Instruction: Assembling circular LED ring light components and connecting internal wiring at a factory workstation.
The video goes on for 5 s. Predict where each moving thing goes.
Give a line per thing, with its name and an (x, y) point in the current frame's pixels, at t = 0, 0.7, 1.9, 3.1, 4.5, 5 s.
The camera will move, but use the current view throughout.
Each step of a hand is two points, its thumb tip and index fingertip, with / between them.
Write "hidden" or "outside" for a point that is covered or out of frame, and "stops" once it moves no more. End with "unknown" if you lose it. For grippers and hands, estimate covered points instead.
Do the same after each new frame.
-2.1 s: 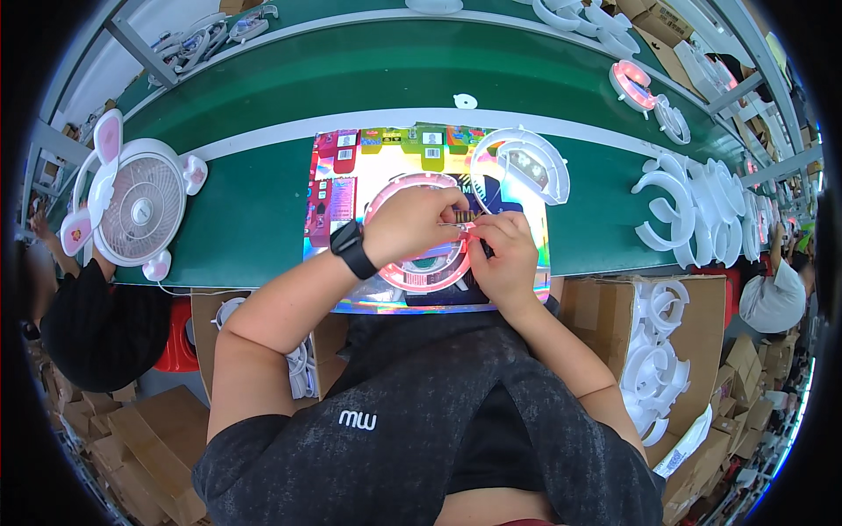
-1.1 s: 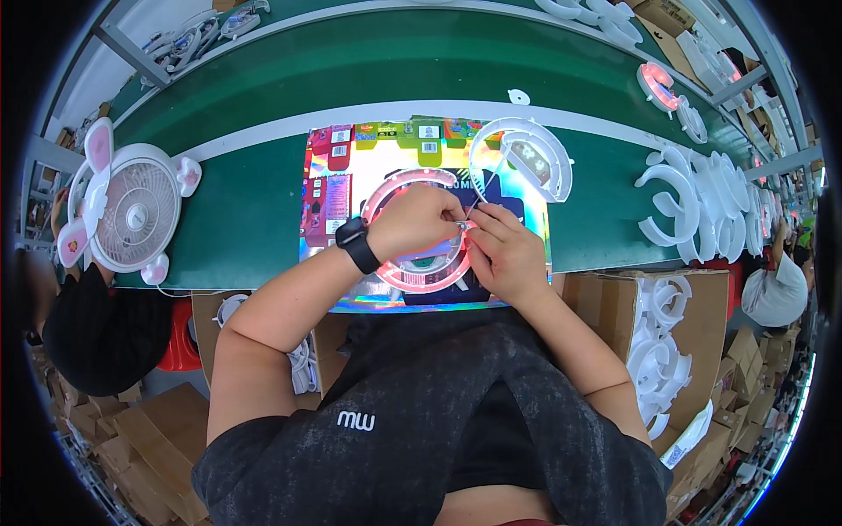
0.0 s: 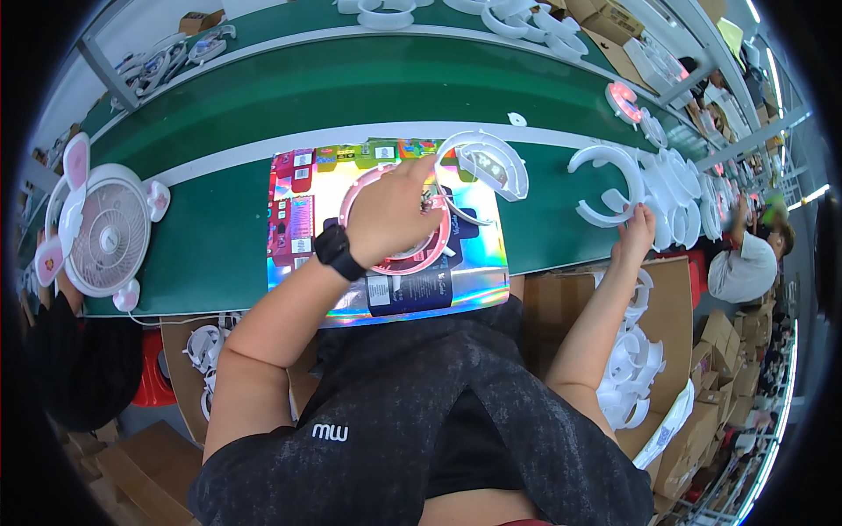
pink glowing LED ring lamp: (395, 221) (386, 228) (409, 259) (426, 264) (442, 213) (437, 232)
white C-shaped diffuser cover: (606, 185) (417, 199) (406, 256) (424, 270) (439, 210) (433, 228)
left hand: (433, 211)/(430, 162) (392, 257)/(352, 168) (394, 303)/(370, 238) (407, 210)/(406, 191) (410, 226)/(398, 189) (434, 202)/(427, 172)
right hand: (637, 204)/(635, 204) (459, 259)/(432, 239) (435, 302)/(428, 266) (464, 236)/(463, 218) (492, 220)/(481, 205) (486, 236)/(486, 195)

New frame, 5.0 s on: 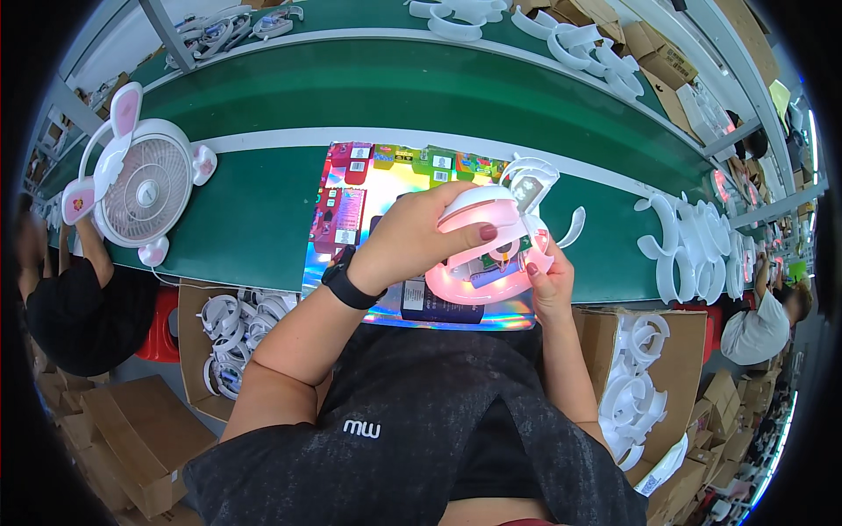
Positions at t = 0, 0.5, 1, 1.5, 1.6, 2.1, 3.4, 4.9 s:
pink glowing LED ring lamp: (484, 250) (481, 246) (502, 193) (507, 88) (535, 91) (593, 119) (718, 212) (718, 212)
white semicircular lamp base: (531, 188) (531, 190) (560, 163) (570, 116) (576, 119) (582, 133) (714, 219) (714, 219)
white C-shaped diffuser cover: (482, 246) (478, 244) (499, 191) (504, 85) (534, 88) (593, 117) (712, 201) (712, 201)
left hand: (489, 221)/(484, 191) (459, 226)/(458, 197) (401, 180)/(416, 181) (409, 186)/(420, 181) (411, 187)/(421, 182) (408, 191)/(417, 184) (596, 379)/(613, 364) (592, 374)/(591, 363)
right hand: (527, 261)/(531, 221) (525, 246)/(527, 219) (542, 182)/(530, 192) (541, 96)/(536, 98) (558, 103)/(553, 108) (583, 134)/(590, 138) (628, 367)/(642, 359) (621, 370)/(627, 366)

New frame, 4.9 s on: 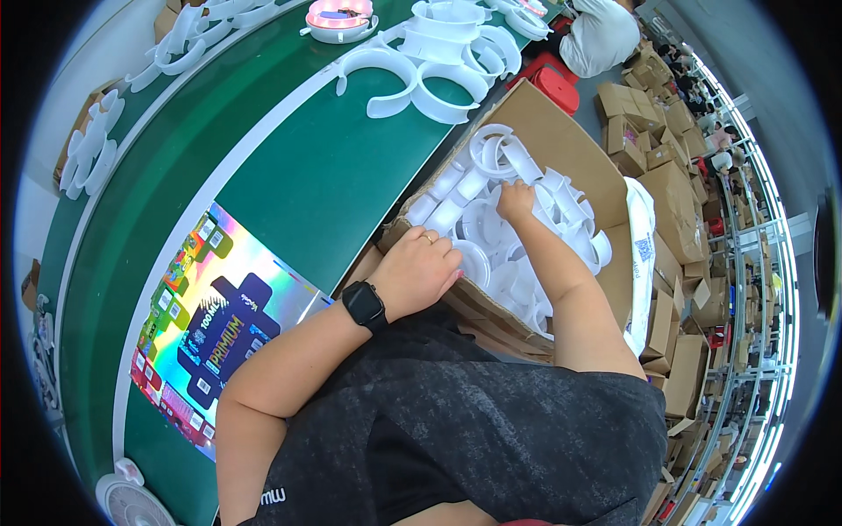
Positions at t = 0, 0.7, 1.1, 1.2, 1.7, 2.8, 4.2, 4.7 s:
white C-shaped diffuser cover: hidden (504, 221) (477, 204) (476, 204) (467, 200) (452, 254) hidden hidden
white C-shaped diffuser cover: hidden (510, 219) (484, 207) (483, 207) (474, 203) (520, 196) hidden hidden
white C-shaped diffuser cover: hidden hidden hidden hidden hidden hidden (422, 219) (507, 205)
white C-shaped diffuser cover: hidden hidden hidden hidden hidden hidden (429, 223) (513, 214)
left hand: (458, 273)/(445, 266) (475, 254)/(457, 210) (448, 214)/(443, 202) (450, 217)/(445, 201) (440, 206)/(431, 188) (434, 213)/(424, 216) (458, 300)/(447, 278) (466, 291)/(459, 245)
right hand: (505, 197)/(507, 188) (541, 209)/(541, 170) (529, 186)/(501, 188) (529, 184)/(500, 188) (522, 188)/(499, 189) (564, 169)/(531, 174) (434, 228)/(426, 209) (540, 177)/(534, 187)

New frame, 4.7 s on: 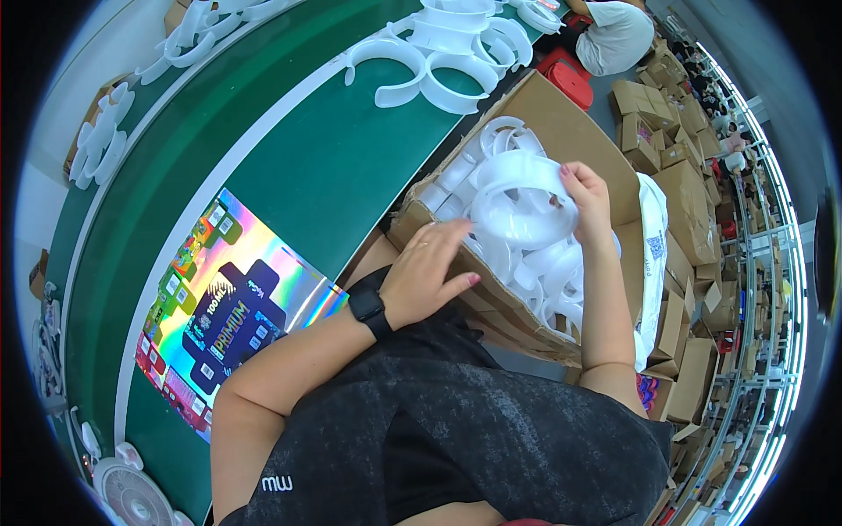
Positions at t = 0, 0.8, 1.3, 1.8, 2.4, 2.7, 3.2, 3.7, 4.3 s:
white C-shaped diffuser cover: (522, 200) (493, 231) (475, 203) (491, 198) (459, 161) (532, 193) hidden hidden hidden
white C-shaped diffuser cover: (526, 205) (498, 239) (484, 216) (511, 218) (589, 167) (578, 188) hidden hidden hidden
left hand: (476, 283)/(472, 236) (462, 236)/(455, 224) (436, 205)/(434, 193) (460, 223)/(456, 200) (417, 183)/(421, 183) (511, 253)/(505, 218) (482, 298)/(476, 279) (485, 295)/(480, 279) (481, 226)/(451, 171)
right hand: (556, 172)/(550, 182) (540, 209)/(523, 195) (521, 223)/(508, 194) (552, 209)/(533, 182) (621, 180)/(602, 174) (637, 193)/(635, 191) (472, 187)/(468, 180) (493, 190)/(496, 183) (574, 185)/(562, 200)

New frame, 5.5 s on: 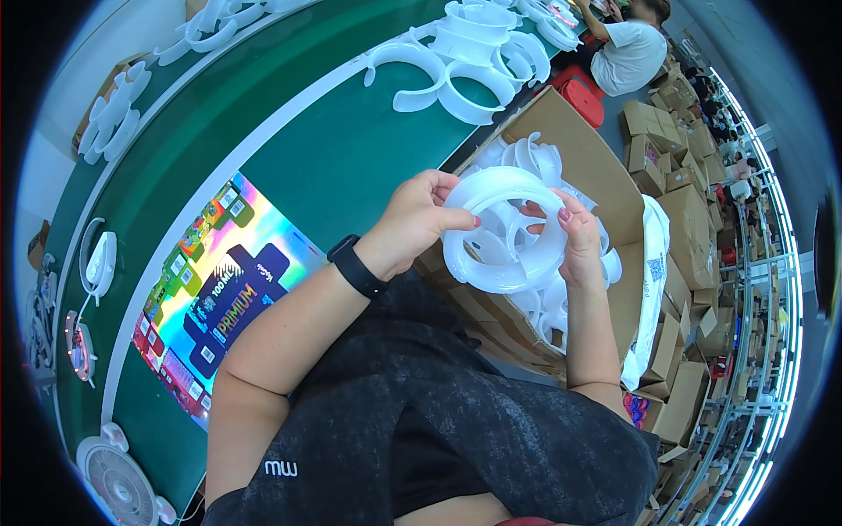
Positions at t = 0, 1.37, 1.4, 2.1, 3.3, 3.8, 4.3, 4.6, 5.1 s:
white C-shaped diffuser cover: (501, 227) (492, 182) (504, 182) hidden hidden hidden hidden hidden hidden
white C-shaped diffuser cover: (508, 233) (611, 199) (602, 198) (399, 69) hidden hidden hidden hidden hidden
pink glowing LED ring lamp: (79, 347) (79, 347) (79, 347) (79, 347) (91, 274) (182, 353) (172, 368) (178, 362) (183, 354)
white semicircular lamp base: (99, 260) (99, 260) (99, 260) (99, 260) (170, 136) (243, 206) stops
left hand: (478, 219)/(468, 190) (451, 168)/(453, 176) (465, 171)/(463, 176) (385, 318)/(367, 271) (131, 258)/(123, 260) (237, 382)/(224, 381) (244, 366)/(216, 360) (237, 311)/(229, 309) (226, 316)/(223, 316)
right hand: (560, 208)/(541, 188) (648, 204)/(629, 201) (636, 202)/(619, 201) (405, 86)/(408, 56) (215, 134)/(210, 112) (281, 168)/(275, 149) (259, 290)/(248, 284) (256, 297)/(244, 294) (254, 300)/(246, 296)

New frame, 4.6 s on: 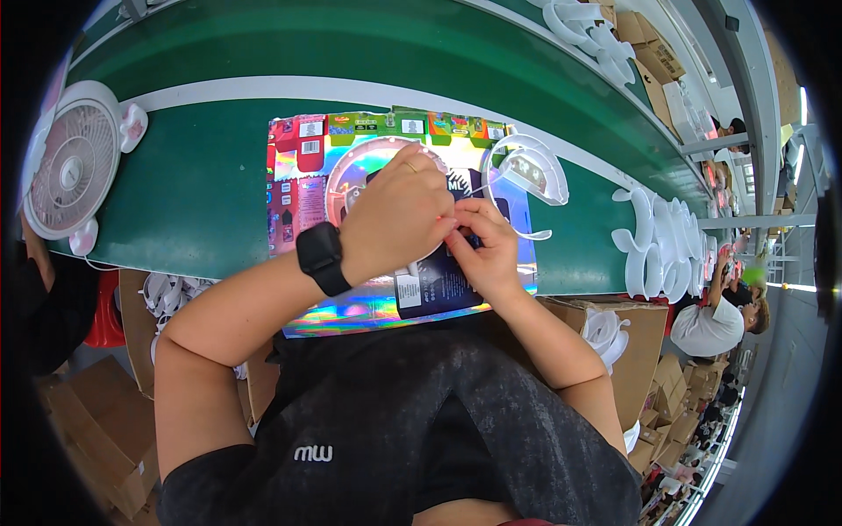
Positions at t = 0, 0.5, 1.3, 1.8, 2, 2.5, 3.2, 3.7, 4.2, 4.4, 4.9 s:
pink glowing LED ring lamp: (387, 200) (385, 200) (387, 201) (389, 201) (405, 193) (401, 168) (401, 168) (416, 195) (425, 195) (440, 227) (452, 245)
white C-shaped diffuser cover: (633, 220) (633, 220) (633, 220) (633, 220) (634, 221) (613, 220) (540, 171) (428, 182) (432, 185) (446, 232) (455, 249)
left hand: (444, 225)/(436, 214) (422, 212)/(417, 208) (423, 212)/(426, 204) (417, 209)/(419, 203) (431, 192)/(434, 183) (557, 228)/(565, 194) (481, 225)/(490, 210) (375, 241)/(381, 137) (376, 247)/(385, 150) (377, 233)/(382, 187) (476, 183)/(470, 179)
right hand: (447, 228)/(446, 216) (441, 226)/(441, 218) (442, 231)/(443, 221) (563, 209)/(577, 192) (618, 236)/(633, 225) (659, 246)/(648, 228) (554, 249)/(567, 201) (435, 245)/(416, 220) (443, 253)/(420, 229) (497, 286)/(468, 268) (504, 232)/(499, 211)

